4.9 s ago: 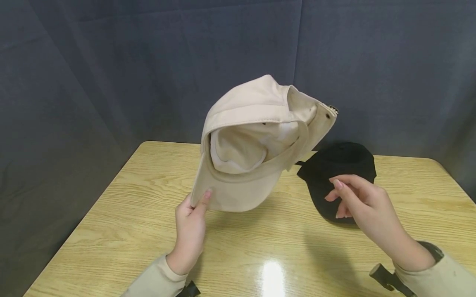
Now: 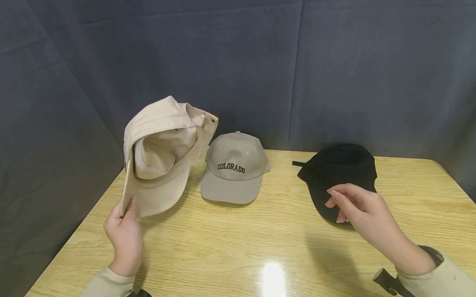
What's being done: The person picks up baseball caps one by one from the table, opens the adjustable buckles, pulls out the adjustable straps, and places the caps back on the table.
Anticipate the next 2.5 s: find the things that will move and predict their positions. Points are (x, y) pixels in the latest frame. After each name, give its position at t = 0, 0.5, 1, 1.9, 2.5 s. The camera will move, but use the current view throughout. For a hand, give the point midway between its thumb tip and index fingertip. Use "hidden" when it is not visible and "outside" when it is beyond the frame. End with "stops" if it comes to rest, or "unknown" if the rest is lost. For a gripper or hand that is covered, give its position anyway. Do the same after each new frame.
beige baseball cap: (164, 153) (153, 160) (151, 163) (156, 165) (167, 168)
left hand: (143, 191) (129, 191) (123, 192) (130, 192) (154, 193)

